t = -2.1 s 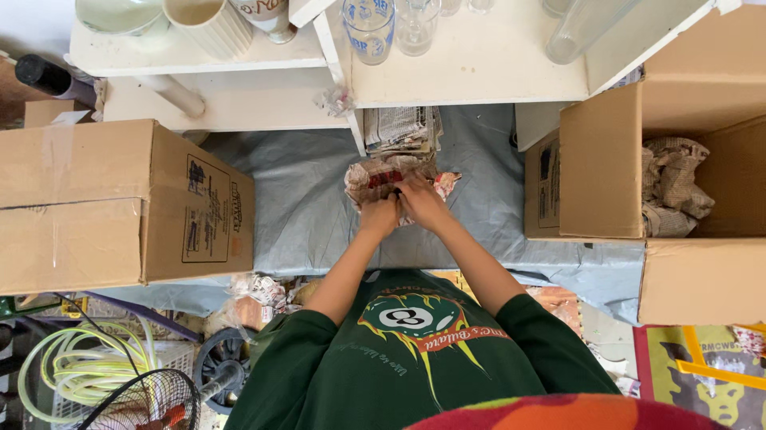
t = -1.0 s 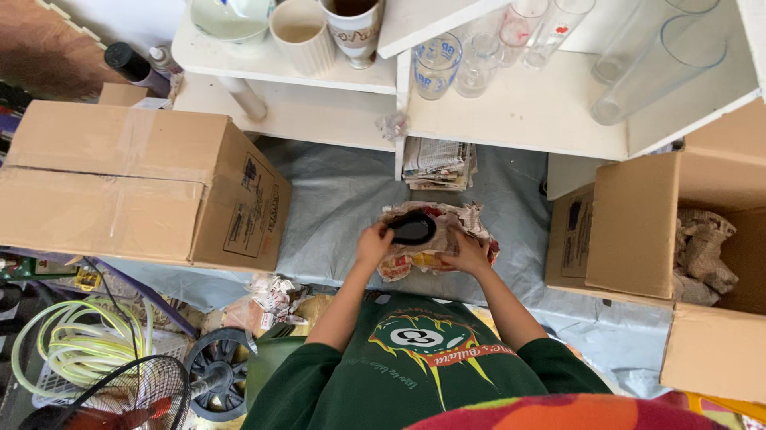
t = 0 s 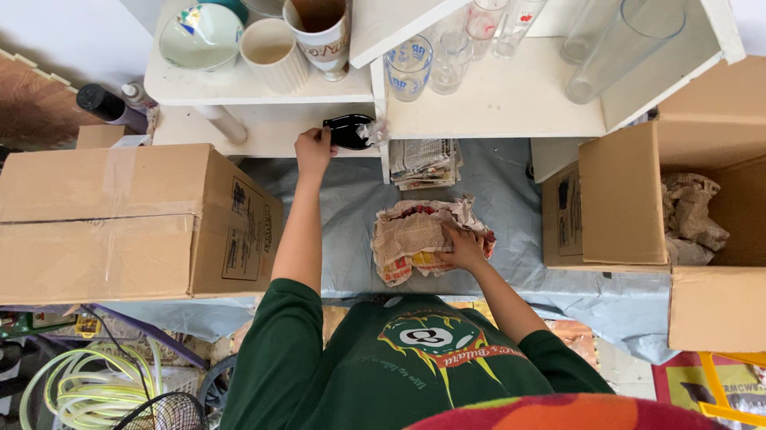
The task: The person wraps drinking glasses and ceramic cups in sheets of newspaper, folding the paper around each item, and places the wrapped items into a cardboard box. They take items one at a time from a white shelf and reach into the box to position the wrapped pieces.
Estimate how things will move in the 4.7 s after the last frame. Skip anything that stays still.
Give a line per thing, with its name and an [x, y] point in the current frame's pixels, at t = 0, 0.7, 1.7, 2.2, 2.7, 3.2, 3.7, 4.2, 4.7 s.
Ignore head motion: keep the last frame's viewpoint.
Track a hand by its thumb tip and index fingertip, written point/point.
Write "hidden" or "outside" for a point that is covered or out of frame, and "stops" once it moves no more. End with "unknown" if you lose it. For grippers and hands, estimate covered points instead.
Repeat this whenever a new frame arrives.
newspaper sheet with red and yellow print: [426, 239] [422, 229] [436, 242] [430, 230] [432, 225] [433, 223] [404, 221] [404, 224] [403, 230]
left hand: [328, 123]/[332, 134] [417, 249]/[420, 238] [423, 257]/[430, 239] [396, 219]/[396, 222] [394, 228]/[386, 219] [421, 249]/[420, 230] [407, 226]/[395, 206] [428, 243]/[426, 219] [409, 239]/[410, 219]
right hand: [432, 255]/[441, 219] [422, 275]/[420, 248] [438, 282]/[439, 270] [459, 224]/[468, 218] [404, 253]/[407, 225] [462, 242]/[478, 240] [418, 249]/[413, 232] [408, 272]/[405, 243] [427, 258]/[410, 226]

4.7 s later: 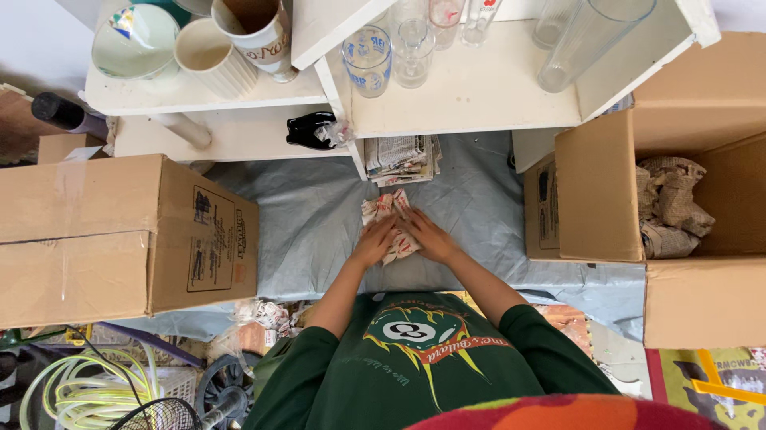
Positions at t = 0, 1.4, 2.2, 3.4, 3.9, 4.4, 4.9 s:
newspaper sheet with red and yellow print: [390, 223] [402, 176] [391, 170] [399, 154] stops
left hand: [397, 231]/[398, 211] [398, 194]/[391, 169] [405, 197]/[392, 167] [582, 177]/[598, 157] [563, 167]/[580, 148] [567, 166]/[580, 148] [573, 150]/[569, 124]
right hand: [417, 249]/[398, 219] [397, 132]/[401, 118] [400, 148]/[409, 129] [658, 192]/[662, 166] [530, 186]/[514, 165] [521, 174]/[511, 154] [630, 169]/[643, 142]

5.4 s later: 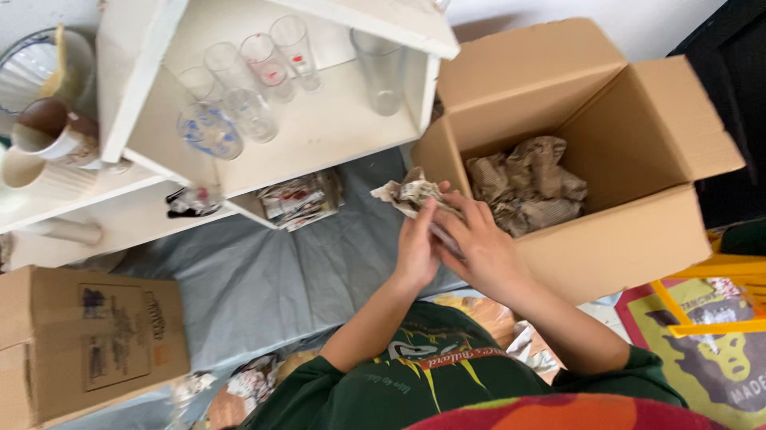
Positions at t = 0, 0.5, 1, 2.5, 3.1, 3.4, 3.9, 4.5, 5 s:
brownish newspaper sheet: [416, 201] [368, 240] [357, 251] [347, 252] [311, 258] [289, 261] [291, 277] [297, 276] [303, 275]
small clear stemmed glass: hidden hidden hidden [387, 225] [375, 228] [385, 216] [367, 181] [350, 140] [270, 92]
left hand: [427, 204]/[440, 189] [355, 239]/[371, 238] [335, 243]/[343, 243] [307, 239]/[305, 241] [261, 250]/[259, 248] [235, 264]/[239, 262] [263, 276]/[267, 274] [271, 276]/[274, 274] [276, 276]/[280, 275]
right hand: [437, 249]/[435, 214] [365, 244]/[373, 222] [372, 245]/[368, 228] [376, 225]/[345, 232] [369, 233]/[361, 236] [382, 221]/[384, 209] [384, 182]/[348, 158] [333, 143]/[327, 145] [253, 69]/[252, 40]

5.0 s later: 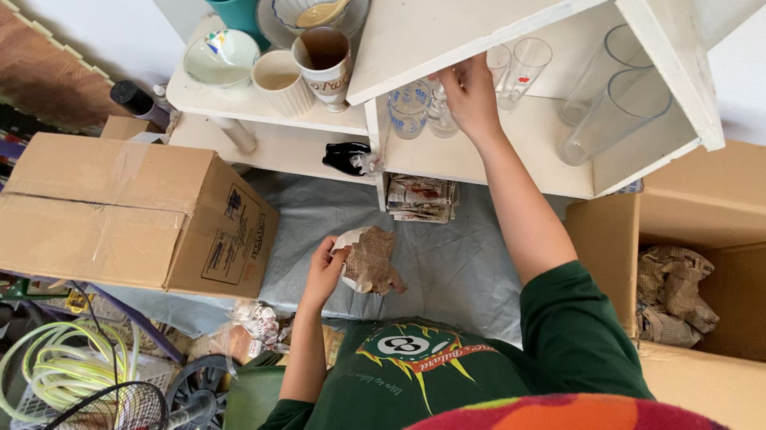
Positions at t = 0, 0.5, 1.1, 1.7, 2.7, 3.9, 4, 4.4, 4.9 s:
brownish newspaper sheet: [369, 259] [361, 264] [363, 264] [399, 243] [395, 284] [383, 277] [373, 280] [378, 275] [370, 278]
small clear stemmed glass: [440, 88] [417, 83] [417, 88] hidden hidden hidden hidden hidden hidden
left hand: [347, 248]/[349, 249] [340, 254]/[343, 253] [343, 255]/[345, 253] [350, 246]/[354, 246] [401, 293]/[396, 264] [406, 279]/[400, 259] [401, 272]/[399, 254] [365, 257]/[371, 261] [352, 272]/[339, 252]
right hand: [439, 63]/[453, 38] [404, 94]/[414, 69] [404, 105]/[416, 69] [466, 241]/[472, 217] [433, 293]/[437, 280] [429, 266]/[435, 265] [411, 269]/[417, 266] [385, 272]/[384, 268] [382, 292]/[376, 270]

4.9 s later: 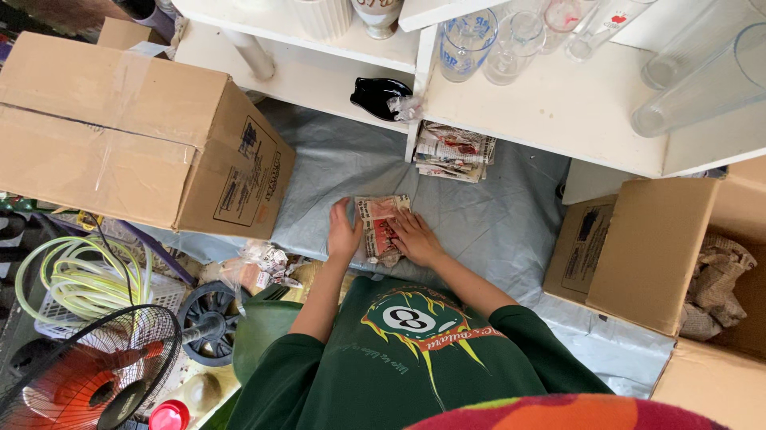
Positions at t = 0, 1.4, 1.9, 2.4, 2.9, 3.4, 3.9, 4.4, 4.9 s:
brownish newspaper sheet: [382, 227] [382, 216] [389, 210] [442, 144] [439, 145] [443, 145] [452, 146] stops
left hand: [364, 218]/[352, 197] [368, 221]/[352, 200] [365, 214]/[360, 198] [402, 213]/[408, 209] [396, 216]/[400, 207] [446, 152]/[449, 122] [508, 205]/[523, 174] [613, 223]/[618, 217] [618, 240]/[626, 221]
right hand: [392, 241]/[388, 219] [377, 241]/[376, 211] [401, 218]/[400, 210] [463, 107]/[477, 94] [445, 145]/[459, 121] [469, 238]/[480, 209] [738, 366]/[732, 337] [584, 282]/[571, 244] [549, 289]/[519, 252]

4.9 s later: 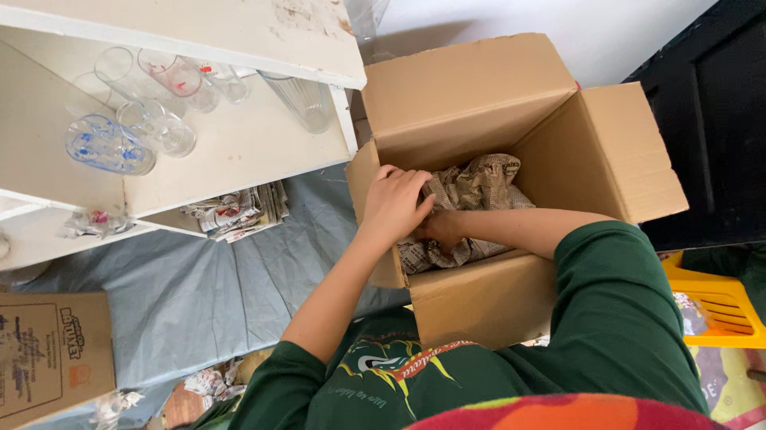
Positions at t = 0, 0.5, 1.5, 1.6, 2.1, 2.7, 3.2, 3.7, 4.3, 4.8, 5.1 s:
tall newspaper-wrapped item: hidden hidden [487, 152] [497, 154] [321, 227] [288, 258] [270, 264] [266, 253] [253, 261] [259, 268] [265, 267]
left hand: [432, 197]/[427, 180] [434, 195]/[429, 180] [413, 176]/[414, 152] [419, 198]/[419, 164] [344, 263]/[332, 209] [289, 274]/[266, 239] [280, 293]/[262, 249] [280, 280]/[255, 250] [276, 269]/[275, 252] [251, 266]/[282, 253] [250, 265]/[279, 245]
right hand: [451, 256]/[413, 239] [417, 264]/[395, 243] [475, 179]/[490, 125] [485, 184]/[499, 129] [345, 231]/[349, 185] [311, 260]/[306, 252] [297, 242]/[295, 237] [296, 259]/[288, 234] [259, 300]/[244, 290] [268, 272]/[267, 260] [263, 274]/[269, 245]

